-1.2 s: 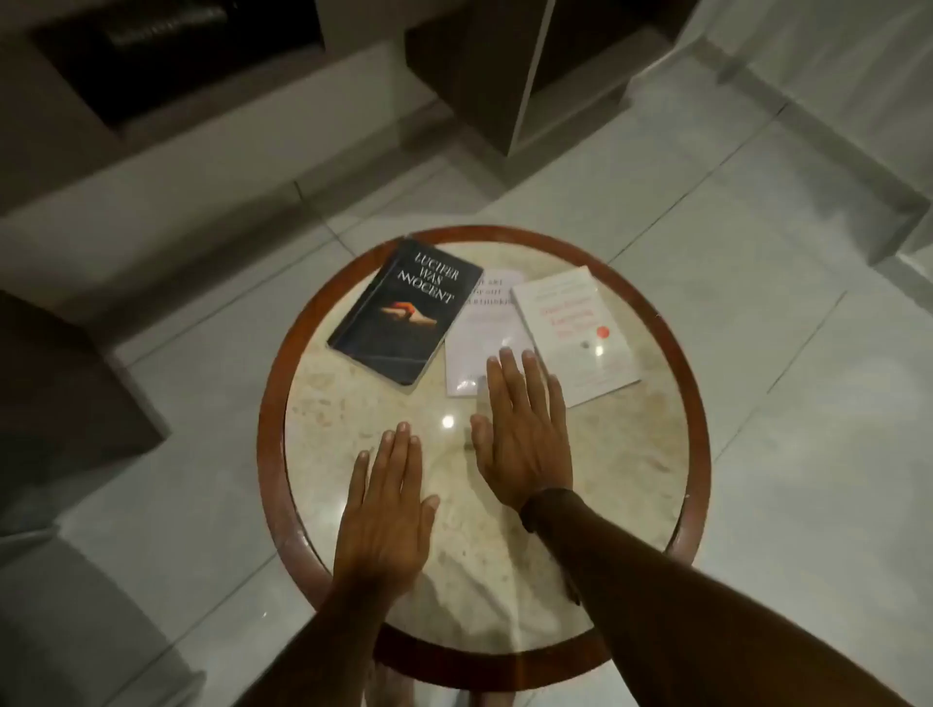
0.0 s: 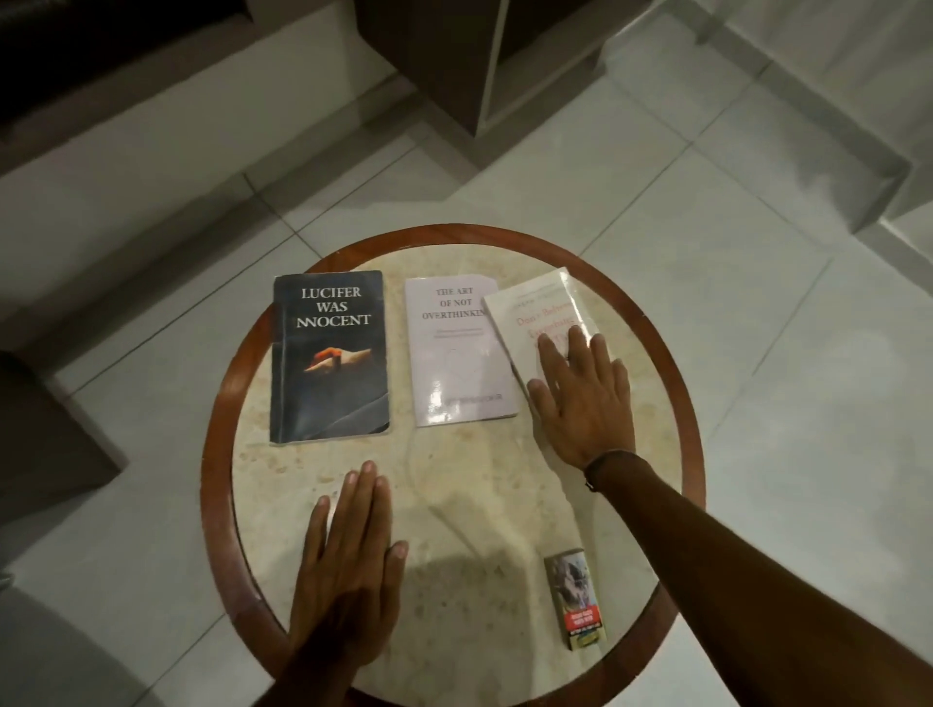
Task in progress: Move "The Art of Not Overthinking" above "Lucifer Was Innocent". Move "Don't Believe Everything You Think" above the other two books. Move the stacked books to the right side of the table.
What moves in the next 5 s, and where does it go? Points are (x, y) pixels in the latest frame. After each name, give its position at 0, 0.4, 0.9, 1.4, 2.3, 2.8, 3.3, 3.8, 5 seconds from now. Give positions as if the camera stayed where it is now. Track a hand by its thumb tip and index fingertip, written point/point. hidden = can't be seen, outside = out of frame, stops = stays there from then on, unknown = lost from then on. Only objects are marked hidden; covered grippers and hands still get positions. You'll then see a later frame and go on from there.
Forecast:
black book "Lucifer Was Innocent": (329, 356) (329, 356) (329, 356) (329, 356) (329, 356) (329, 356) (329, 356) (329, 356) (328, 305)
lilac book "The Art of Not Overthinking": (459, 350) (459, 350) (461, 347) (419, 332) (326, 354) (326, 354) (326, 354) hidden (346, 326)
white book "Don't Believe Everything You Think": (551, 338) (583, 338) (585, 342) (585, 342) (582, 340) (569, 348) (404, 332) (332, 347) (344, 355)
left hand: (396, 541)/(379, 483) (399, 538)/(378, 484) (398, 540)/(379, 482) (401, 540)/(381, 482) (394, 544)/(377, 483) (393, 546)/(377, 486) (401, 538)/(384, 477) (404, 542)/(392, 484) (291, 384)/(255, 338)
right hand: (540, 376)/(555, 340) (558, 366)/(581, 339) (443, 376)/(516, 368) (458, 354)/(458, 344) (565, 360)/(626, 344) (583, 372)/(591, 365) (436, 370)/(431, 347) (364, 374)/(394, 364) (364, 373)/(375, 332)

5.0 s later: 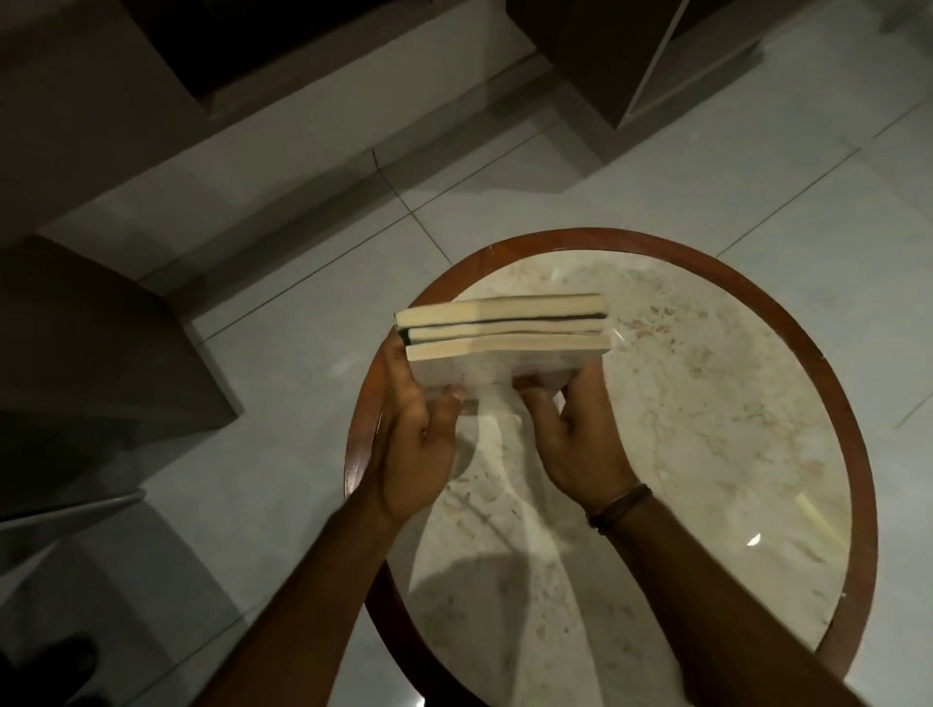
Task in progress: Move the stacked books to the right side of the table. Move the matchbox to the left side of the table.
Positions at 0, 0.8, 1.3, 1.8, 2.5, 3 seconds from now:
black book "Lucifer Was Innocent": (501, 309) (707, 313) (805, 370) (718, 435) stops
white book "Don't Believe Everything You Think": (507, 361) (687, 425) (786, 459) stops
small matchbox with red label: (713, 660) (713, 660) (713, 660) (713, 660) (655, 574) (498, 380)
left hand: (457, 385)/(424, 333) (633, 443)/(619, 395) (749, 470)/(723, 420) (676, 522)/(669, 465) (479, 574)/(481, 510) (487, 580)/(486, 516)
right hand: (525, 384)/(541, 342) (715, 442)/(726, 407) (806, 477)/(818, 466) (878, 550)/(893, 549) (617, 603)/(654, 537) (473, 408)/(508, 358)

